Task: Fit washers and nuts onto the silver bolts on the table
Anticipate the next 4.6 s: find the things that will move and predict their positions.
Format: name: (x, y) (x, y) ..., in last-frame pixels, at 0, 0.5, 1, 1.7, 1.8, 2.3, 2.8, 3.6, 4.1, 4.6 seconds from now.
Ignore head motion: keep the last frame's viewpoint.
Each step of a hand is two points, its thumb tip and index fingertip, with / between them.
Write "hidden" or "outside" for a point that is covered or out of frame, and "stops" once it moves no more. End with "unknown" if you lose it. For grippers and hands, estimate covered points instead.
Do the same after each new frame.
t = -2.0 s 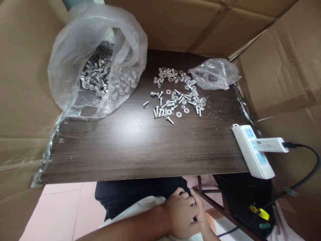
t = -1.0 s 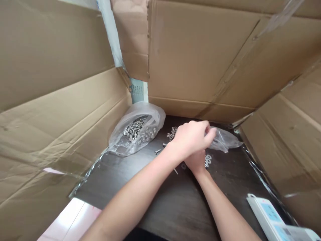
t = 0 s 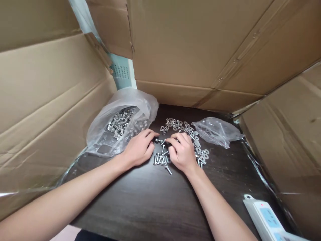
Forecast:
left hand: (152, 142)/(159, 136) (157, 142)/(160, 138) (155, 143)/(159, 140) (158, 143)/(161, 137) (158, 145)/(162, 138) (159, 145)/(162, 138) (161, 146)/(160, 143) (160, 146)/(160, 142) stops
right hand: (172, 143)/(165, 142) (170, 144)/(163, 139) (163, 144)/(161, 141) (164, 143)/(161, 142) (163, 143)/(162, 142) (164, 144)/(160, 142) (165, 145)/(161, 143) (166, 145)/(160, 142) (164, 144)/(161, 142) (167, 145)/(162, 140)

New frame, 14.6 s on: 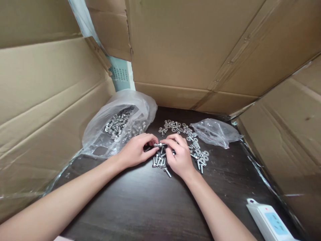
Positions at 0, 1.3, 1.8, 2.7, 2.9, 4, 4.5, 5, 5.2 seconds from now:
right hand: (170, 146)/(161, 145) (170, 146)/(161, 145) (169, 146)/(161, 144) (169, 146)/(161, 145) (169, 146)/(161, 144) (162, 147)/(161, 147) (163, 146)/(161, 145) (166, 147)/(161, 145) (167, 147)/(161, 142)

